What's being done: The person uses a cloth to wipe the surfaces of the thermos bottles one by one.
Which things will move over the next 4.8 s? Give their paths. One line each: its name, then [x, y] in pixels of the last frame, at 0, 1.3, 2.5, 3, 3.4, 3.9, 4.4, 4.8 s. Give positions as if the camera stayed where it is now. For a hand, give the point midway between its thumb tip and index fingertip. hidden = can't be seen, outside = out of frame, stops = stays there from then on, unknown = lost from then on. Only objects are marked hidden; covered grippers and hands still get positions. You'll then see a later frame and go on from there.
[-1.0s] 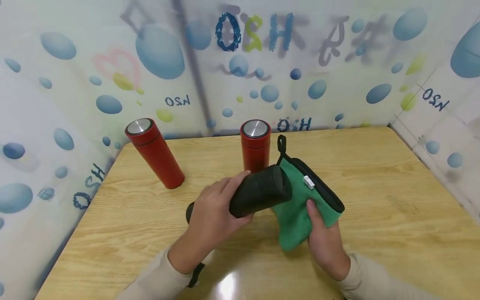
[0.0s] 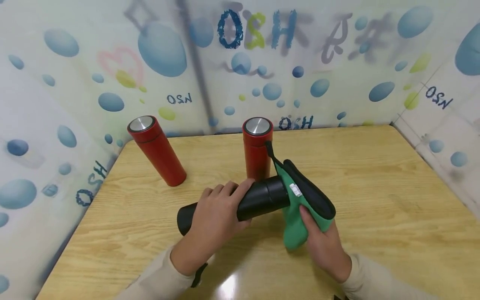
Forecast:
black thermos bottle: [235, 205] [263, 215] [240, 221] [239, 214] [206, 168] [223, 147] [228, 145] [227, 144]
green cloth with black trim: [305, 203] [302, 223] [279, 243] [278, 241] [270, 248] [273, 250] [274, 243] [273, 243]
left hand: [249, 201] [266, 216] [260, 219] [254, 210] [215, 161] [226, 139] stops
right hand: [296, 198] [294, 194] [273, 209] [274, 209] [269, 219] [268, 224] [270, 216] [269, 217]

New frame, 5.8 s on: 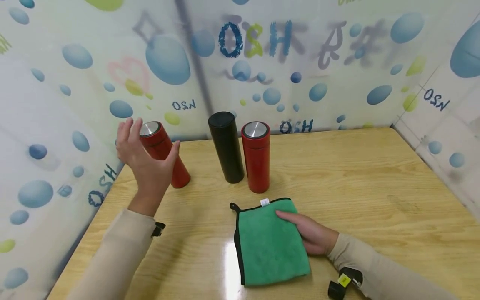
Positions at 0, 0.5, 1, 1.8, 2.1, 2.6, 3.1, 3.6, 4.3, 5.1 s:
red thermos bottle with silver lid: [167, 155] [166, 155] [166, 157] [195, 198] [225, 210] [252, 218] [251, 215] stops
green cloth with black trim: [271, 242] [271, 243] [271, 243] [274, 218] [274, 209] [284, 212] [284, 213] stops
left hand: [156, 131] [146, 127] [146, 131] [191, 169] [224, 186] [255, 198] [254, 194] [250, 195] stops
right hand: [267, 217] [267, 218] [267, 218] [276, 195] [274, 192] [271, 203] [269, 207] stops

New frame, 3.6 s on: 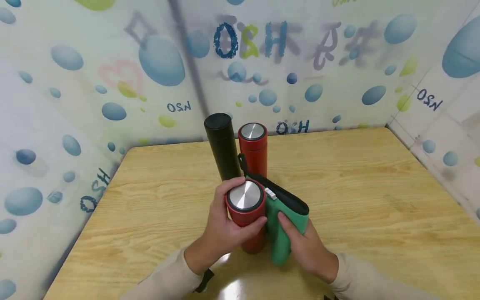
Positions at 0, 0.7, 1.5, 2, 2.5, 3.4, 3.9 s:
left hand: [248, 198] [248, 197] [247, 197] [246, 197] [243, 196] [234, 196] [236, 197]

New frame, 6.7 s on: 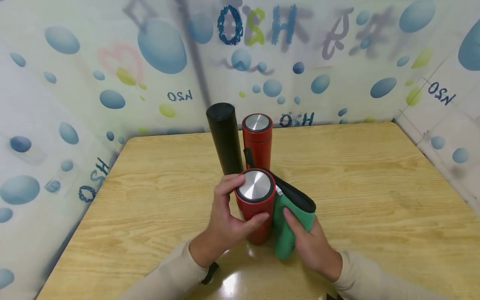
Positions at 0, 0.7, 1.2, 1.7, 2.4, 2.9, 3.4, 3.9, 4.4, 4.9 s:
right hand: [278, 203] [276, 204] [278, 204] [281, 203] [277, 203] [278, 203] [280, 205] [283, 205] [284, 205] [290, 202]

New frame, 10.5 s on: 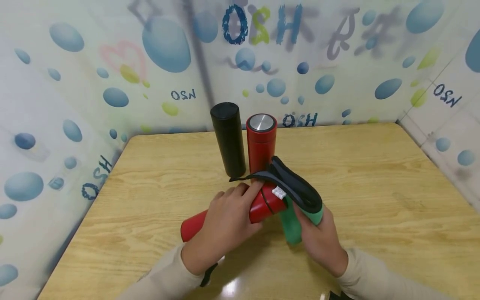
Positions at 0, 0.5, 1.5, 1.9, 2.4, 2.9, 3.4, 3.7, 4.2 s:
red thermos bottle with silver lid: [236, 212] [236, 212] [235, 211] [234, 211] [255, 208] [227, 210] [234, 220] [235, 230] [216, 197]
green cloth with black trim: [296, 199] [298, 201] [299, 203] [300, 203] [292, 223] [276, 226] [274, 237] [277, 234] [268, 232]
left hand: [259, 203] [258, 202] [260, 202] [260, 203] [262, 191] [232, 195] [232, 213] [236, 220] [217, 187]
right hand: [288, 197] [290, 197] [292, 197] [294, 195] [283, 196] [274, 201] [268, 208] stops

